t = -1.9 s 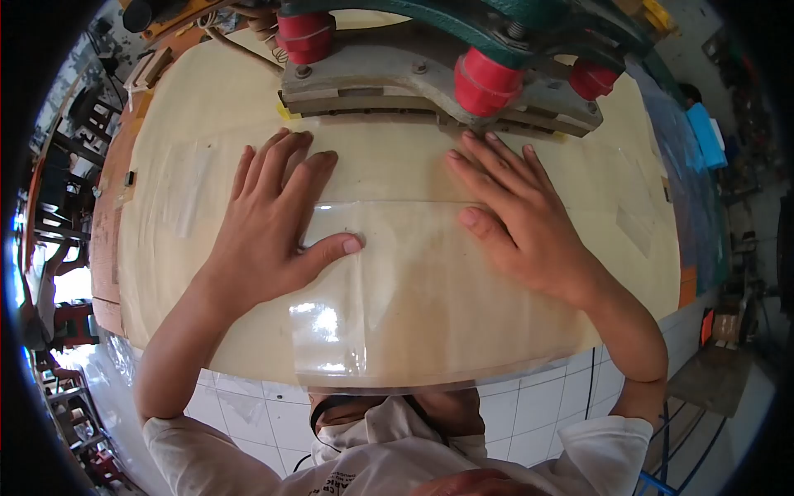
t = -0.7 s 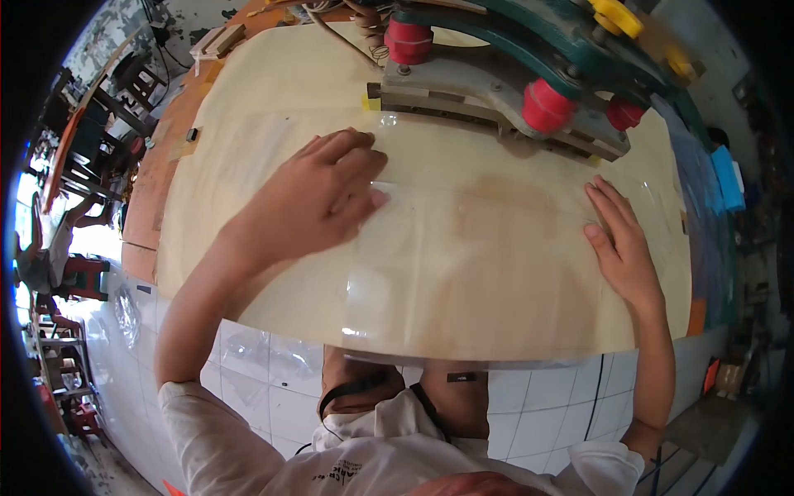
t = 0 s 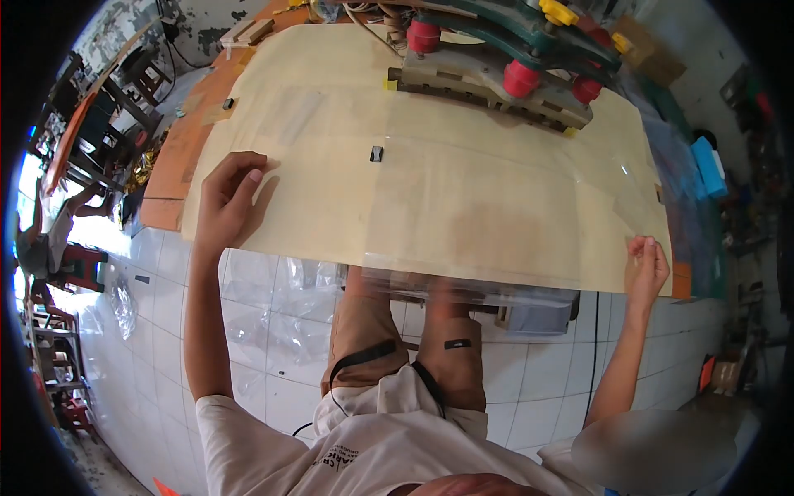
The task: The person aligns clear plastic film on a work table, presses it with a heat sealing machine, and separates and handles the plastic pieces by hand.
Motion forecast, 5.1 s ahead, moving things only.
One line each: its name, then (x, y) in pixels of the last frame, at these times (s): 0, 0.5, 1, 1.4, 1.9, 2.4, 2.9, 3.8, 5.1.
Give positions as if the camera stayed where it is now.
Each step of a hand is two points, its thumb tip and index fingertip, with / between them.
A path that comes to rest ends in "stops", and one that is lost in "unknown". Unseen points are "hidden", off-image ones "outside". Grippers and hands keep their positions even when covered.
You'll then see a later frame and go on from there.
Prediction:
large clear plastic film with sealed seam: (471, 208) (471, 208) (471, 208) (471, 208) (471, 208) (471, 208) (471, 208) (471, 208) (516, 242)
left hand: (259, 173)/(265, 163) (220, 167)/(233, 155) (200, 167)/(214, 153) unknown
right hand: (650, 238)/(635, 241) (663, 247)/(648, 251) (665, 251)/(651, 254) (665, 252)/(651, 253) (663, 252)/(650, 253) (664, 252)/(651, 253) (664, 252)/(651, 253) (593, 162)/(606, 143) (739, 273)/(726, 265)

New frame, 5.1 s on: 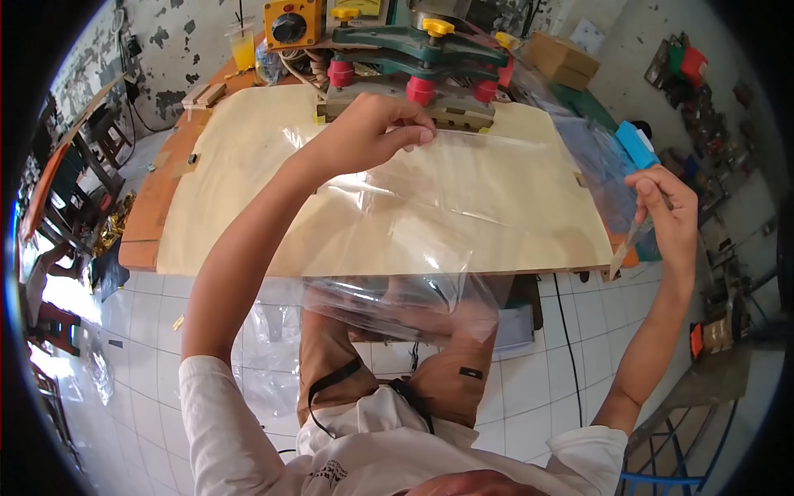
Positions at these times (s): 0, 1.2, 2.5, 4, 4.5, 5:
large clear plastic film with sealed seam: (428, 223) (423, 212) (401, 209) (445, 239) (569, 252) (564, 240)
left hand: (430, 137)/(427, 133) (378, 133)/(372, 138) (324, 99)/(328, 87) (532, 68)/(528, 69) (540, 241)/(551, 159) (532, 173)/(528, 149)
right hand: (642, 180)/(630, 184) (557, 139)/(552, 152) (520, 134)/(521, 130) (494, 164)/(528, 81) (696, 160)/(678, 137) (757, 199)/(738, 176)

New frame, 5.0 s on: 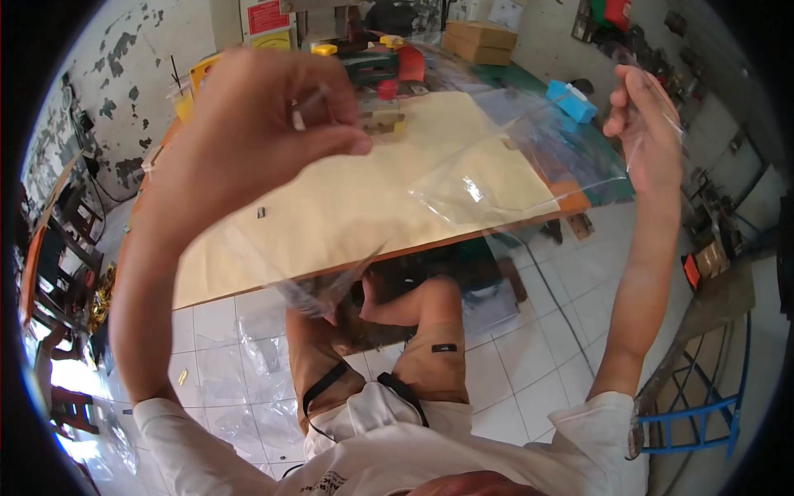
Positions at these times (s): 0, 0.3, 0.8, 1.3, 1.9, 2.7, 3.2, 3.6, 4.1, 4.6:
large clear plastic film with sealed seam: (434, 186) (364, 169) (332, 172) (349, 173) (480, 166) (432, 180) (461, 176) (434, 212) (421, 212) (453, 188)
left hand: (345, 140)/(334, 126) (274, 57)/(270, 28) (183, 6)/outside (228, 37)/outside (412, 188)/(426, 127) (396, 118)/(395, 109) (424, 209)/(422, 183) (406, 162)/(404, 163) (388, 164)/(387, 172) (430, 230)/(428, 208)
right hand: (639, 77)/(615, 69) (596, 42)/(566, 43) (529, 4)/outside (514, 33)/(512, 42) (548, 30)/(522, 24) (520, 53)/(490, 42) (551, 84)/(530, 79) (552, 96)/(538, 101) (518, 117)/(521, 108) (483, 92)/(476, 73)

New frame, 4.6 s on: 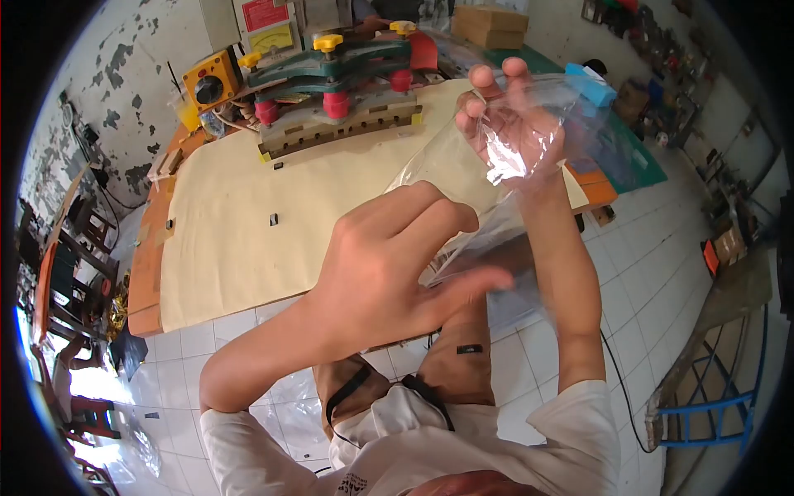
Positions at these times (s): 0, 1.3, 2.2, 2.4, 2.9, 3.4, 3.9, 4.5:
large clear plastic film with sealed seam: (490, 198) (462, 213) (539, 313) (597, 282) (688, 239) hidden hidden hidden
left hand: (468, 253)/(467, 230) (416, 158)/(418, 140) (596, 265)/(586, 253) (570, 199)/(564, 192) (539, 196)/(540, 183) (538, 196)/(538, 181) (536, 200)/(536, 185) (535, 201)/(532, 190)
right hand: (520, 85)/(513, 62) (609, 131)/(550, 78) (613, 265)/(609, 258) (668, 263)/(660, 260) (705, 174)/(708, 176) (587, 124)/(602, 136) (546, 87)/(557, 84) (513, 104)/(514, 102)

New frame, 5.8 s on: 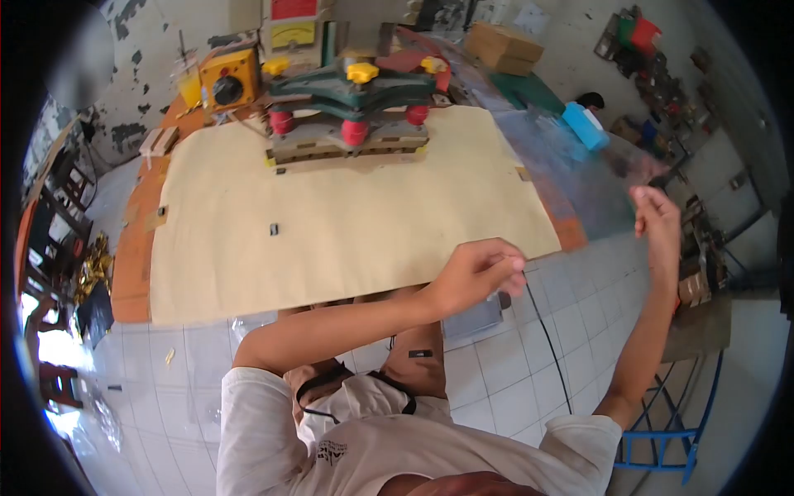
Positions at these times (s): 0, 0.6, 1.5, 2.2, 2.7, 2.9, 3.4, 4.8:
flat clear plastic sheet: (577, 205) (352, 242) (350, 239) (348, 235) (343, 234) (340, 233) (344, 236) (350, 242)
left hand: (518, 259)/(523, 259) (267, 213)/(266, 216) (327, 209)/(316, 184) (264, 198)/(264, 194) (276, 207)/(278, 199) stops
right hand: (640, 195)/(632, 188) (437, 207)/(439, 203) (424, 209)/(430, 198) (389, 230)/(392, 199) (387, 220)/(390, 191) unknown

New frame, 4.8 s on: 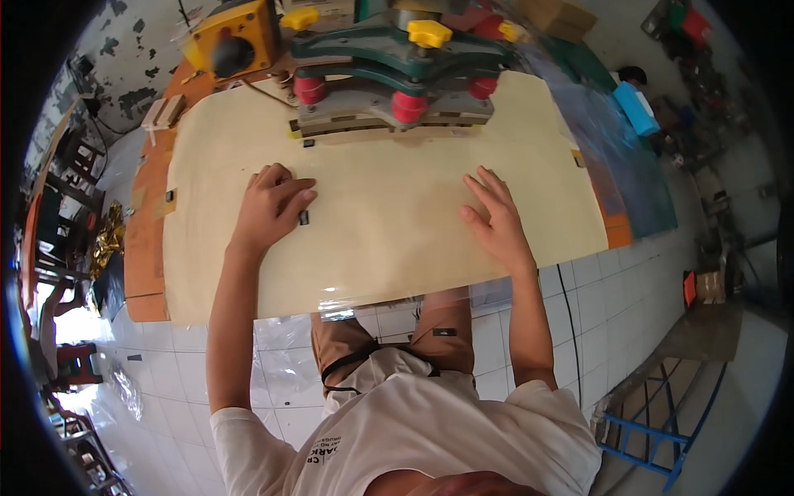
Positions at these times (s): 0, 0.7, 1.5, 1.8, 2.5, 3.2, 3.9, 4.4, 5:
flat clear plastic sheet: (391, 226) (408, 221) stops
narrow clear plastic strip: (589, 155) (589, 155) (601, 147) (595, 158) (599, 179) (589, 221) (574, 203) (565, 157) (588, 168)
left hand: (307, 195)/(309, 183) (307, 182)/(307, 177) (305, 182)/(305, 183) (303, 185)/(304, 187) (487, 358)/(485, 340) (569, 218)/(569, 213) (556, 192)/(556, 182) (529, 195)/(535, 181) (565, 254)/(570, 255)
right hand: (466, 208)/(471, 178) (600, 147)/(613, 147) (625, 138)/(623, 143) (614, 178)/(605, 170) (604, 229)/(615, 220) (614, 238)/(610, 233) (619, 253)/(616, 253) (639, 155)/(631, 159) (616, 70)/(575, 65)

